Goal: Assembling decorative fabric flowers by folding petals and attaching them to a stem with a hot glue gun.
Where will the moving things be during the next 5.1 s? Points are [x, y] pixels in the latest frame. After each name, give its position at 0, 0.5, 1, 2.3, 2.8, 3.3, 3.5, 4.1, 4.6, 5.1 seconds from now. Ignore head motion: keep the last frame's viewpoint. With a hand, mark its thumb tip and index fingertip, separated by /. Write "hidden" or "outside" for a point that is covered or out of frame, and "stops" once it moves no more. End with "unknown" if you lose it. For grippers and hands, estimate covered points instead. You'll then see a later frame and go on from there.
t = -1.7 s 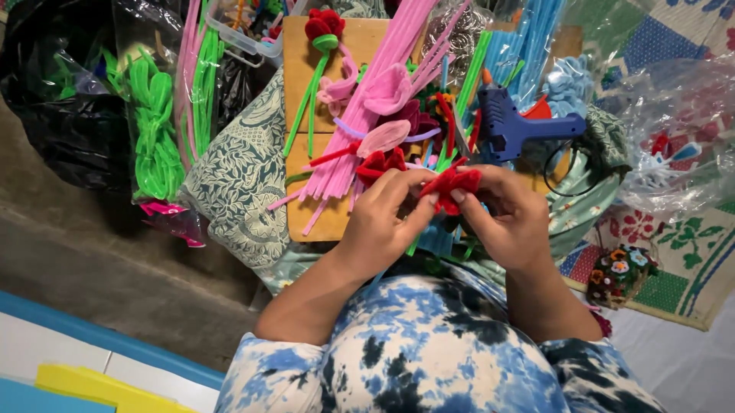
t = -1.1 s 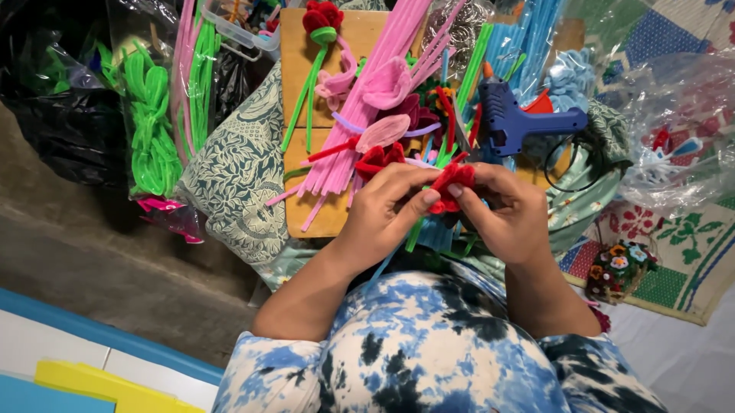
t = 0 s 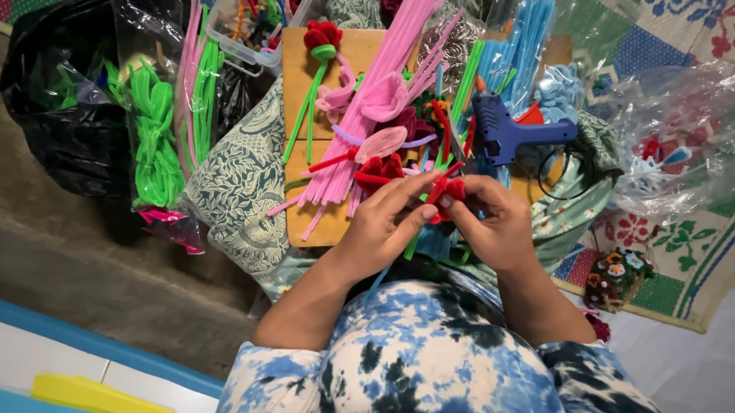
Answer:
red pipe-cleaner petal: [440, 200] [436, 201] [369, 182] [402, 197] [365, 190] [356, 191] [363, 194] [384, 191] [404, 179] [401, 176]
red pipe-cleaner petal: [454, 189] [450, 194] [474, 178] [417, 193] [383, 195] [373, 199] [383, 199] [393, 194] [410, 188] [409, 187]
pale pink flat petal: [382, 143] [382, 143] [382, 143] [382, 143] [382, 143] [426, 144] [454, 144] [436, 174] [419, 173] [442, 167]
left hand: [435, 211]/[440, 175] [436, 218]/[435, 185] [370, 191]/[369, 160] [420, 202]/[421, 182] [373, 188]/[377, 175] [364, 186]/[369, 173] [375, 189]/[377, 176] [399, 188]/[392, 171] [400, 186]/[396, 147] [397, 190]/[398, 153]
right hand: [444, 203]/[448, 188] [450, 206]/[450, 192] [474, 182]/[479, 169] [429, 205]/[422, 191] [421, 145]/[410, 133] [445, 149]/[452, 143] [474, 160]/[482, 149] [455, 176]/[454, 163] [423, 171]/[419, 140] [505, 168]/[496, 148]

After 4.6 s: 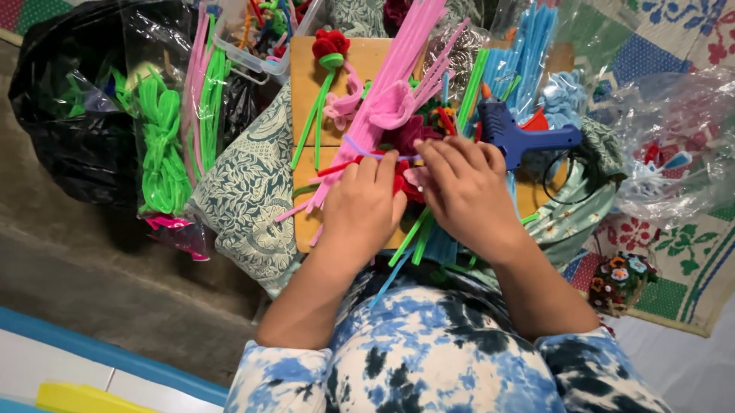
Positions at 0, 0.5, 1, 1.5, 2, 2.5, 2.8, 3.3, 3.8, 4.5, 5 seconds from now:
red pipe-cleaner petal: [401, 182] [398, 180] [405, 173] [408, 169] [400, 163] [392, 158] stops
red pipe-cleaner petal: [408, 190] [406, 190] [406, 187] [396, 184] [387, 180] [378, 177] [378, 177] hidden hidden hidden hidden
pale pink flat petal: [416, 177] [438, 172] stops
black-handled scissors: [457, 152] [457, 152] [457, 152] [472, 178] [467, 176] [513, 172] [506, 155] [502, 136] stops
small light blue flower: hidden [450, 196] [450, 196] [450, 196] [450, 196] [450, 196] [450, 196] [450, 196] [450, 196] [450, 196] [483, 175]
loose green pipe cleaners: [418, 232] [418, 232] [418, 232] [418, 232] [418, 232] [444, 179] [447, 160] [435, 152] [431, 148] [431, 149] [437, 155]
left hand: [398, 189]/[393, 150] [395, 193]/[395, 156] [398, 169]/[402, 134] [429, 163]/[408, 115] [423, 167]/[415, 165] [428, 216]/[423, 167] [402, 202]/[420, 171] [401, 176]/[410, 166] [400, 169]/[406, 159] [394, 176]/[410, 164] [423, 198]/[422, 175]
right hand: [421, 173]/[416, 142] [502, 170]/[493, 151] [486, 173]/[485, 167] [477, 211]/[484, 185] [473, 214]/[481, 178] [516, 203]/[530, 168] [501, 188]/[517, 165] [457, 184]/[456, 173] [474, 168]/[473, 165] [453, 188]/[453, 179] [486, 176]/[492, 163]

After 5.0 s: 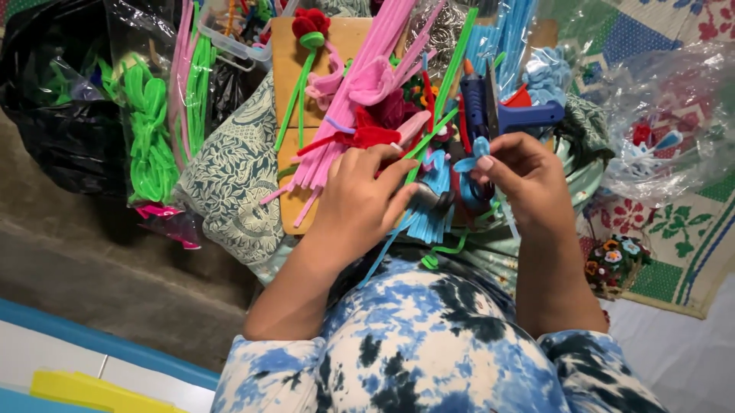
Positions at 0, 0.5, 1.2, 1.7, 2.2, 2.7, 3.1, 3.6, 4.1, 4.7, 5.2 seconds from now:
small light blue flower: [474, 157] [443, 175] [436, 182] [436, 185] [436, 183] [437, 190] [438, 185] [441, 175] stops
pink curved petal: [370, 81] [370, 81] [370, 81] [370, 81] [370, 81] [370, 81] [370, 81] [370, 81] [370, 81] [382, 78] [443, 135]
left hand: [416, 185]/[414, 161] [430, 185]/[425, 174] [428, 187]/[423, 178] [428, 189]/[423, 181] [425, 192]/[421, 178] [431, 201]/[425, 190] [433, 194]/[427, 187] [409, 180]/[408, 162] [399, 162]/[397, 148] [381, 99]/[382, 92] [425, 155]/[434, 143]
right hand: [481, 162]/[487, 150] [451, 182]/[450, 176] [444, 187]/[442, 187] [439, 192]/[436, 192] [446, 195]/[445, 193] [438, 203]/[442, 203] [442, 193]/[446, 205] [457, 174]/[465, 176] [466, 152]/[465, 145] [449, 147]/[447, 140] [458, 139]/[453, 119]

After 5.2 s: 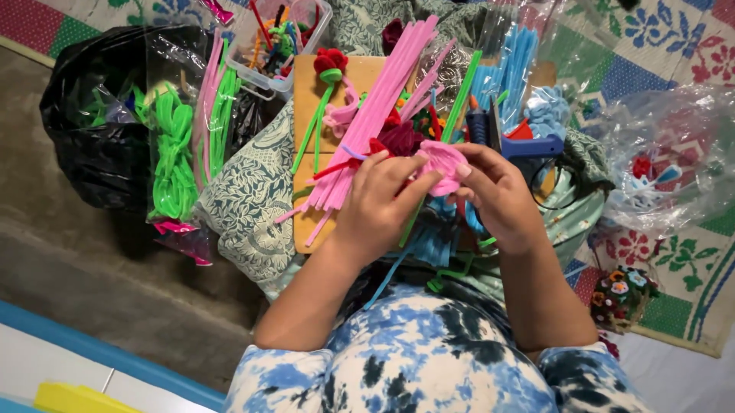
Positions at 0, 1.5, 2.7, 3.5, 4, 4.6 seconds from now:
pink curved petal: [442, 166] [476, 169] [462, 179] [440, 191] [445, 204] [441, 207]
pink curved petal: [341, 115] [405, 144] [424, 180] hidden hidden hidden
left hand: [427, 183]/[436, 173] [396, 154]/[401, 150] [413, 188]/[404, 174] [429, 194]/[430, 174] [440, 191]/[437, 182] [435, 193]/[431, 185]
right hand: [459, 168]/[455, 149] [481, 174]/[474, 151] [466, 186]/[451, 171] [443, 186]/[439, 169] [445, 188]/[440, 182] [444, 188]/[441, 184]

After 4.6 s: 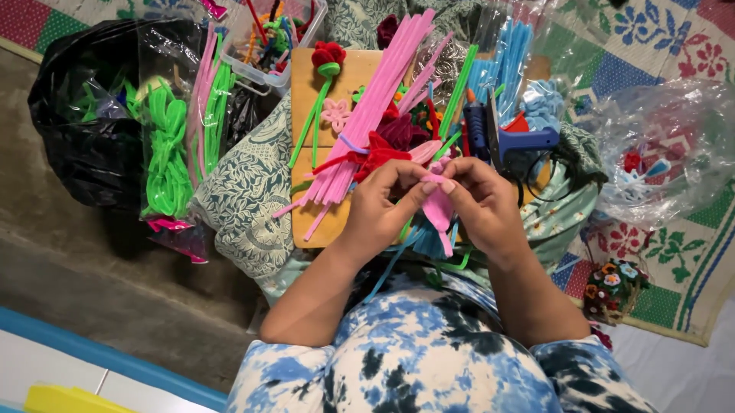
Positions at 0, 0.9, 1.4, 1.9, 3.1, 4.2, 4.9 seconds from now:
pink curved petal: [438, 200] [443, 190] [449, 178] [451, 189] [439, 197] stops
left hand: [432, 187]/[428, 178] [423, 189]/[424, 168] [429, 193]/[422, 184] [428, 201]/[426, 175] [436, 204]/[440, 198] [441, 197]/[420, 197] [441, 203]/[421, 210]
right hand: [441, 182]/[437, 178] [471, 178]/[448, 155] [462, 186]/[463, 176] [458, 196]/[454, 196] [462, 183]/[453, 183] [456, 189]/[452, 198] [463, 182]/[456, 208]

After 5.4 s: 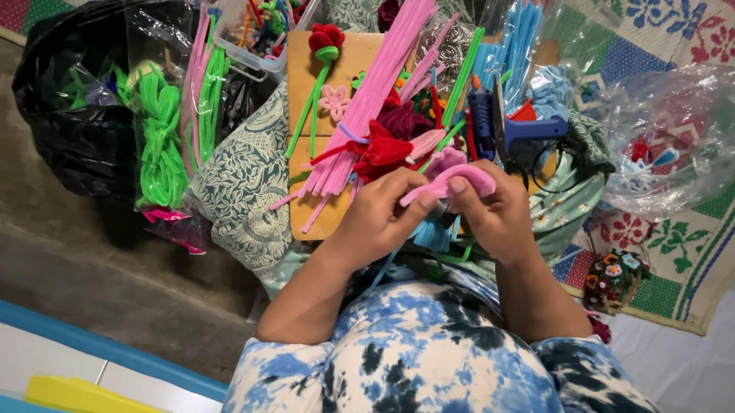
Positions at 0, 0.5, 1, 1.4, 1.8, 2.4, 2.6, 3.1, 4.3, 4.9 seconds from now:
pink curved petal: [462, 179] [469, 187] [470, 188] [469, 189] [464, 189] [457, 198] [455, 198] [457, 195] [446, 205] [442, 202]
left hand: [432, 200]/[430, 199] [432, 196]/[429, 192] [438, 190]/[433, 185] [436, 191]/[432, 185] [436, 192]/[427, 188] [436, 203]/[435, 191] [432, 196]/[432, 188] [433, 191]/[435, 185] [430, 190]/[437, 183] [429, 200]/[439, 192]
right hand: [453, 182]/[445, 188] [447, 185]/[442, 197] [449, 179]/[440, 193] [445, 179]/[438, 195] [459, 184]/[445, 187] [458, 190]/[436, 222] [438, 199]/[429, 203] [455, 197]/[442, 199] [448, 203]/[440, 189] [439, 198]/[443, 186]

